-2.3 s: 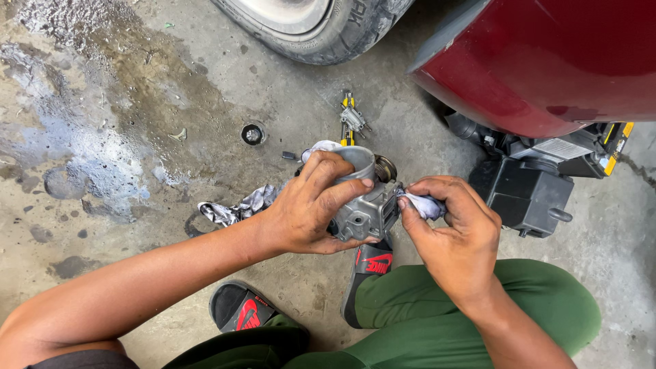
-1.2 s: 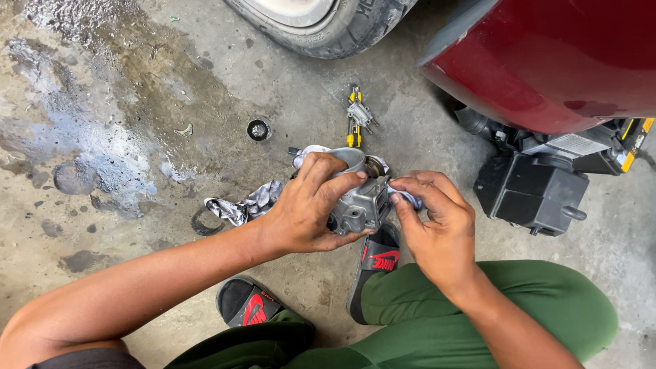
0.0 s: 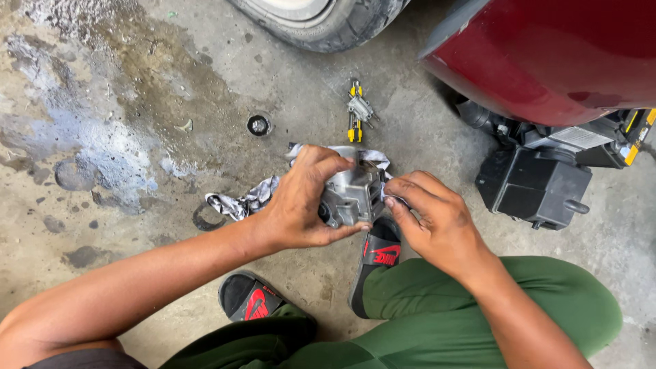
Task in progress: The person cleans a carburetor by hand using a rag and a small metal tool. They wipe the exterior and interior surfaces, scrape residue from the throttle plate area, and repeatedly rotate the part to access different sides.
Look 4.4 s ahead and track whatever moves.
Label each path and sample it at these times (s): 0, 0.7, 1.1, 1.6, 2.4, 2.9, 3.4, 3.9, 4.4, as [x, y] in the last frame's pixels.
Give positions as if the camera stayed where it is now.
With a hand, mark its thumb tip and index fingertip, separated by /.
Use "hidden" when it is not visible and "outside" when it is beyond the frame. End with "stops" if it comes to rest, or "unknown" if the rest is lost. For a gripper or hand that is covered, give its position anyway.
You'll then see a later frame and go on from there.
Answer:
silver metal carburetor: [348, 191] [359, 194] [355, 199] [360, 200] [355, 197] [358, 208] [366, 228] [350, 234] [364, 258]
long stained white rag: [390, 193] [415, 201] [410, 207] [416, 200] [391, 190] [410, 206] [455, 169] [369, 170] [347, 189]
left hand: [364, 228]/[348, 161] [369, 236]/[367, 176] [366, 237]/[356, 173] [357, 241]/[376, 194] [367, 234]/[351, 167] [362, 251]/[373, 178] [345, 280]/[372, 205] [333, 287]/[353, 196] [337, 306]/[352, 200]
right hand: [390, 203]/[388, 187] [399, 203]/[402, 190] [398, 213]/[393, 201] [398, 201]/[405, 188] [398, 203]/[395, 187] [399, 210]/[404, 198] [476, 166]/[485, 152] [356, 266]/[379, 209] [383, 280]/[390, 239]

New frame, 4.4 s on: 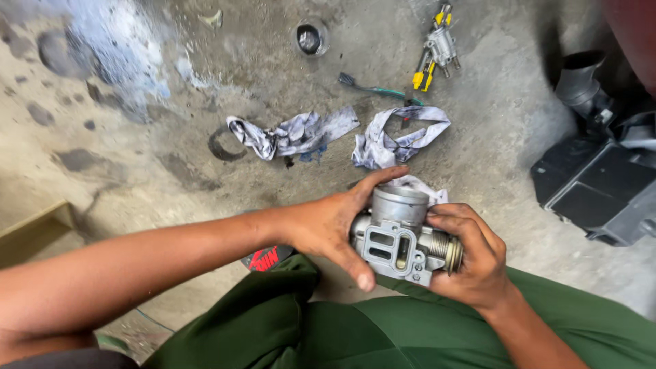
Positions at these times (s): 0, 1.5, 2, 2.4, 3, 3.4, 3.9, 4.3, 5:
silver metal carburetor: [402, 236] [384, 197] [372, 199] [357, 226] [377, 200] [424, 178] [493, 184] [485, 185] [477, 179]
long stained white rag: [398, 149] [401, 132] [375, 156] [463, 164] [338, 110] [268, 41] [326, 92] [337, 90] [340, 146]
left hand: [367, 290]/[405, 165] [387, 232]/[363, 166] [379, 248]/[364, 156] [364, 267]/[342, 172] [374, 245]/[375, 144] [147, 37]/[211, 44] [311, 150]/[290, 114] [346, 111]/[378, 63] [327, 228]/[337, 198]
right hand: [412, 260]/[437, 221] [384, 247]/[412, 216] [386, 253]/[374, 244] [535, 141]/[527, 132] [477, 146]/[400, 145] [442, 216]/[429, 110] [507, 213]/[511, 128] [503, 214]/[505, 137] [496, 208]/[493, 131]

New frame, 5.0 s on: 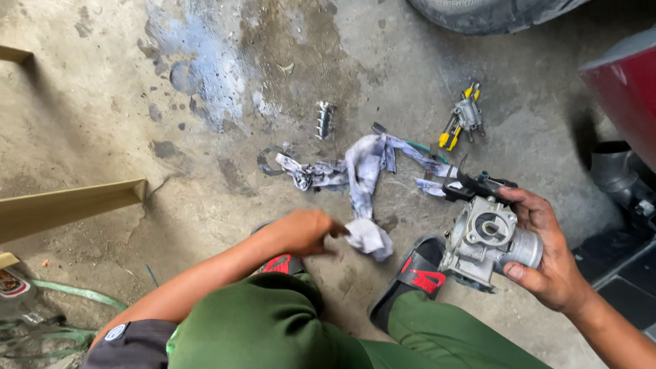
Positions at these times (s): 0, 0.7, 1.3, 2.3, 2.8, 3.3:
silver metal carburetor: [488, 236] [485, 247] [481, 254] [471, 250] [474, 251] [478, 252]
small clear ribbed glass: [325, 120] [338, 39] outside [367, 2] stops
green toothbrush: [415, 145] [415, 145] [415, 145] [396, 80] [394, 58] [396, 58]
left hand: [338, 257]/[354, 232] [344, 62]/[346, 5] [403, 42]/[418, 13] [410, 95]/[405, 92] [410, 61]/[403, 66] [417, 60]/[422, 53]
right hand: [504, 267]/[508, 193] [498, 276]/[499, 210] [495, 279]/[497, 221] [486, 273]/[485, 218] [492, 276]/[490, 224] [499, 276]/[495, 224]

